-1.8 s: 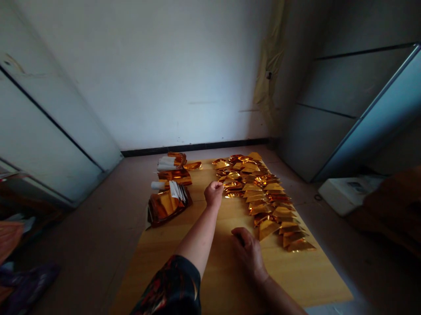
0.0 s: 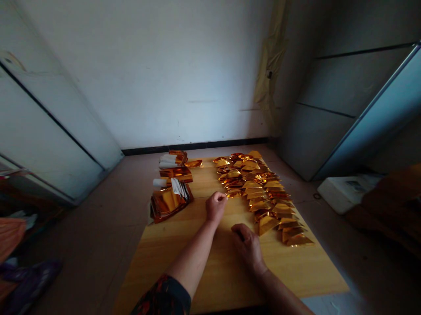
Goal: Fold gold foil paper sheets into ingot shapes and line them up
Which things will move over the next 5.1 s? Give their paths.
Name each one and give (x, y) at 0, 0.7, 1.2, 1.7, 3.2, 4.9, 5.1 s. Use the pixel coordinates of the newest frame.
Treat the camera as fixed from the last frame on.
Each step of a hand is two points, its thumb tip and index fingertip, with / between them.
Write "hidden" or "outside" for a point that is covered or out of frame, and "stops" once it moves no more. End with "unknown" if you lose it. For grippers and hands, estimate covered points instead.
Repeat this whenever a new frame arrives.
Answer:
gold foil sheet with white back: hidden hidden hidden hidden (170, 199) (213, 232) (209, 232)
left hand: (226, 197)/(226, 198) (223, 182)/(225, 183) (225, 184)/(227, 184) (215, 191)/(218, 190) (173, 189)/(178, 192) (216, 260)/(216, 245) (201, 247)/(201, 245)
right hand: (235, 233)/(231, 233) (235, 234)/(231, 234) (235, 234)/(231, 234) (235, 233)/(231, 233) (234, 232)/(230, 232) (224, 211)/(225, 198) (221, 215)/(220, 202)

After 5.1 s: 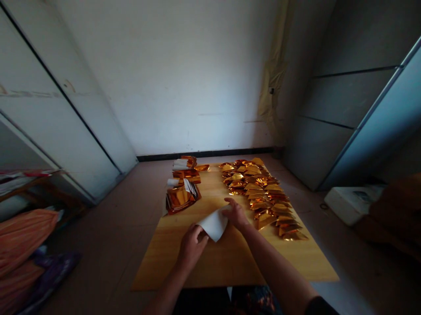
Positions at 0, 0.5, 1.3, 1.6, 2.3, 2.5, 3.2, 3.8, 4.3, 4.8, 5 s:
left hand: (207, 236)/(207, 235) (212, 242)/(216, 227) (212, 226)/(217, 223) (210, 224)/(210, 207) (207, 219)/(210, 203) (207, 220)/(209, 203) (206, 220)/(211, 209) (212, 223)/(214, 220) (212, 228)/(214, 216) (208, 230)/(214, 216) (206, 230)/(214, 216)
right hand: (225, 212)/(225, 200) (222, 213)/(221, 204) (228, 222)/(224, 222) (224, 213)/(225, 216) (225, 214)/(226, 214) (224, 212)/(226, 215) (224, 211)/(226, 213) (225, 212)/(227, 211) (220, 225)/(224, 216) (232, 222)/(228, 214) (236, 219)/(229, 211)

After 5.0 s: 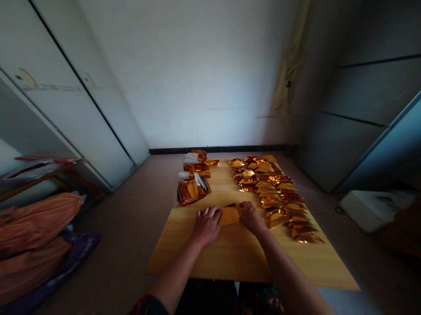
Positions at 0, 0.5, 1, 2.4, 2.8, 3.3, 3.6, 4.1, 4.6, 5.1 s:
left hand: (215, 224)/(223, 210) (224, 226)/(224, 213) (218, 217)/(219, 218) (217, 215)/(220, 209) (218, 214)/(221, 212) (219, 215)/(220, 210) (219, 216)/(221, 212) (214, 217)/(220, 213) (213, 213)/(216, 204) (214, 212)/(216, 205)
right hand: (246, 216)/(239, 207) (237, 224)/(232, 216) (234, 214)/(232, 215) (235, 210)/(236, 206) (234, 211)/(235, 209) (237, 212)/(234, 209) (236, 215)/(232, 209) (233, 211)/(231, 211) (233, 206)/(233, 207) (234, 207)/(233, 208)

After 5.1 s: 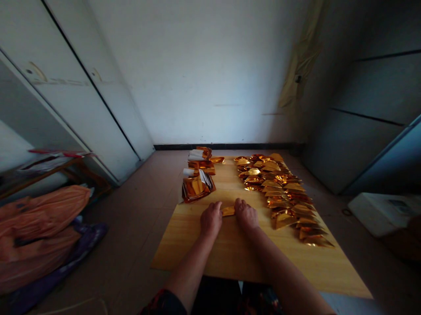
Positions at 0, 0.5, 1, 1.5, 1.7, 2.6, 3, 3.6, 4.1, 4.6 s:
gold foil sheet with white back: (228, 211) (229, 211) (232, 209) (237, 206) (236, 206) (237, 204) stops
left hand: (219, 210)/(221, 203) (221, 210)/(222, 209) (226, 210)/(227, 213) (229, 211)/(232, 212) (227, 216)/(234, 210) (229, 216)/(234, 211) (231, 213)/(233, 211) (230, 208)/(233, 201) (231, 211)/(234, 213) (229, 205)/(234, 205)
right hand: (239, 205)/(237, 206) (238, 205)/(237, 206) (240, 207)/(238, 208) (248, 202)/(246, 204) (246, 202)/(246, 204) (247, 208)/(248, 205) (248, 207)/(246, 203) (248, 209)/(245, 206) (248, 211)/(245, 212) (247, 204)/(248, 207)

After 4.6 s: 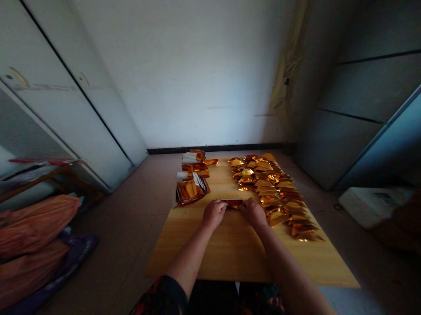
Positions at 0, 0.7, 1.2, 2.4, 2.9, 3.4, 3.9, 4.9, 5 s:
left hand: (224, 207)/(229, 206) (224, 208)/(226, 207) (223, 208)/(225, 212) (217, 211)/(225, 209) (222, 213)/(225, 214) (221, 214)/(222, 210) (222, 212)/(221, 199) (220, 219)/(225, 216) (220, 220)/(225, 216)
right hand: (241, 205)/(243, 208) (240, 205)/(242, 206) (239, 204)/(237, 205) (243, 206)/(238, 205) (244, 212)/(239, 211) (242, 211)/(242, 200) (243, 212)/(239, 197) (243, 214)/(238, 214) (243, 214)/(238, 215)

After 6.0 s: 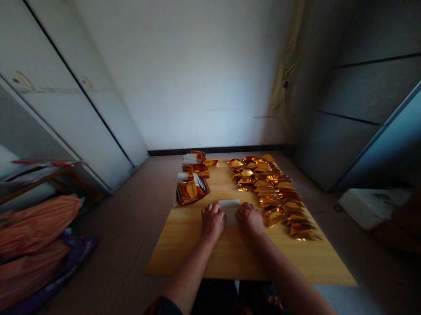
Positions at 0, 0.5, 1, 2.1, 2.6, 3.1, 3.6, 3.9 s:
left hand: (223, 215)/(224, 218) (221, 216)/(225, 214) (222, 217)/(226, 208) (223, 215)/(226, 214) (222, 216)/(226, 218) (219, 215)/(220, 217) (218, 215)/(220, 216) (219, 215)/(222, 211)
right hand: (239, 211)/(240, 214) (239, 209)/(231, 197) (234, 210)/(231, 210) (235, 215)/(233, 215) (233, 215)/(232, 214) (230, 216)/(226, 213) (224, 218)/(222, 211) (224, 217)/(222, 209)

